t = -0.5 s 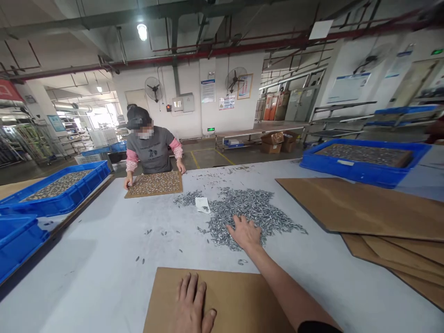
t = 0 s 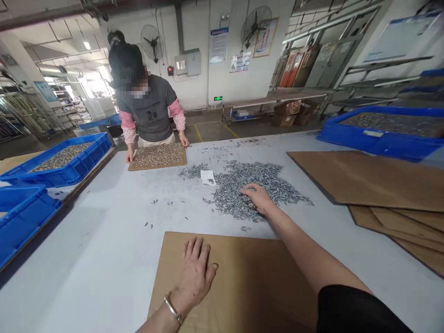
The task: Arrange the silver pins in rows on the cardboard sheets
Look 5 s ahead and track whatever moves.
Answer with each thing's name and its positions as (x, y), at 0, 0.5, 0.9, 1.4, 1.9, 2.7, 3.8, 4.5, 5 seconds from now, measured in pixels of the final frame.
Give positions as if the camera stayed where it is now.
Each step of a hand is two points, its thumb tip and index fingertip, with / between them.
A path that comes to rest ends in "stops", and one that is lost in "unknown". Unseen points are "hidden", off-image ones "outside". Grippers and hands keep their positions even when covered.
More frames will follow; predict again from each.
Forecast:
handful of silver pins: (248, 197) (210, 256) (201, 290) (224, 320) (219, 313) (213, 290) (228, 321) (229, 312) (234, 318)
handful of silver pins: hidden hidden hidden hidden hidden (242, 207) (228, 277) hidden hidden
left hand: (213, 264)/(210, 246) (188, 265)/(193, 255) (179, 305)/(187, 289) outside/(215, 326) outside (190, 279)/(192, 271) (209, 298)/(213, 281) outside (195, 325)/(205, 313)
right hand: (238, 189)/(240, 189) (199, 252)/(201, 244) (206, 312)/(196, 304) outside (242, 311)/(227, 289) (230, 205)/(237, 195) (242, 281)/(232, 269) outside outside

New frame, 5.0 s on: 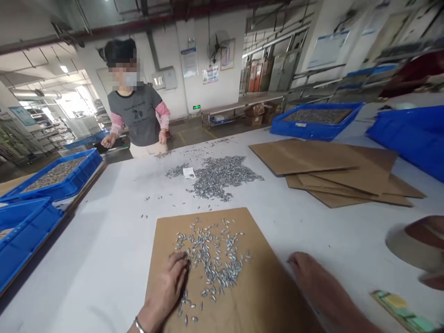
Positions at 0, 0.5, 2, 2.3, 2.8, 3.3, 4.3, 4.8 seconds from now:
handful of silver pins: (212, 261) (204, 252) (209, 262) (210, 261) (212, 267) (213, 267) (212, 267) (212, 259)
left hand: (185, 268)/(191, 262) (201, 292)/(207, 279) (196, 315)/(205, 303) (198, 317)/(209, 307) (182, 240)/(186, 240) (191, 229)/(197, 226) (175, 295)/(182, 288) (174, 282)/(181, 277)
right hand: (285, 260)/(281, 266) (240, 290)/(220, 286) (265, 290)/(246, 287) (255, 317)/(230, 304) (239, 238)/(229, 239) (229, 221)/(225, 223) (259, 279)/(250, 276) (188, 292)/(179, 291)

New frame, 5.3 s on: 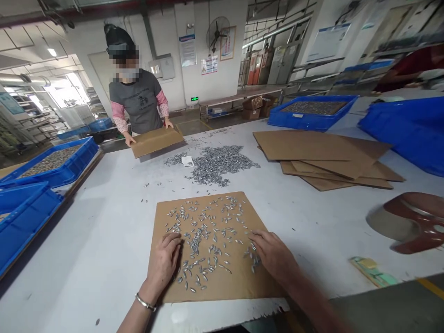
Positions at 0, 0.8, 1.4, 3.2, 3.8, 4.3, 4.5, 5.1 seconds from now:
brown cardboard sheet: (209, 240) (209, 240) (209, 240) (209, 240) (209, 240) (209, 240) (213, 241) (207, 229)
handful of silver pins: (207, 240) (207, 238) (204, 238) (205, 242) (207, 238) (203, 231) stops
left hand: (180, 245)/(186, 241) (178, 235)/(182, 230) (161, 268)/(166, 262) (184, 214)/(189, 212) (176, 211)/(182, 209) (150, 247)/(152, 239) (153, 266)/(155, 255) (189, 272)/(190, 257)
right hand: (254, 241)/(243, 240) (224, 235)/(213, 231) (261, 251)/(253, 246) (213, 225)/(204, 225) (241, 206)/(234, 207) (273, 230)/(269, 228) (275, 238)/(270, 239) (250, 256)/(239, 246)

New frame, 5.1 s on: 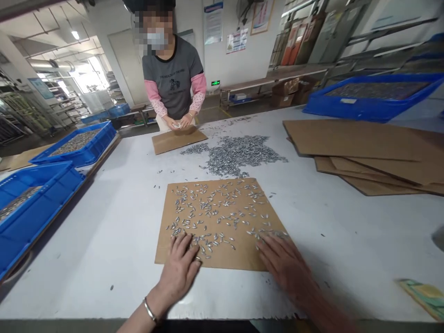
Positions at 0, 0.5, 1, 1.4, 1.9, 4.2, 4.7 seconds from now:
left hand: (196, 258)/(198, 243) (175, 250)/(181, 244) (186, 253)/(188, 256) (187, 250)/(189, 257) (187, 250)/(190, 256) outside (180, 263)/(186, 262)
right hand: (262, 252)/(251, 240) (233, 252)/(223, 246) (198, 255)/(200, 262) (199, 253)/(201, 263) (215, 254)/(215, 259) (236, 265)/(238, 262) (192, 252)/(196, 260)

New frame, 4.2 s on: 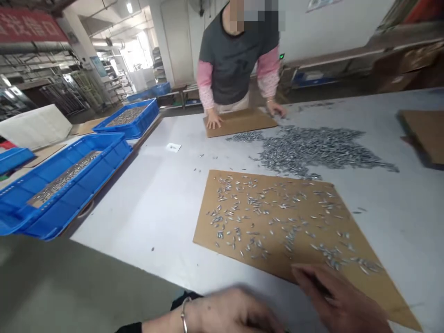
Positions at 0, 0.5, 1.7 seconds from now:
left hand: outside (217, 247)/(222, 248) (212, 231)/(215, 239)
right hand: (294, 273)/(291, 270) (232, 240)/(233, 249) (227, 227)/(228, 237)

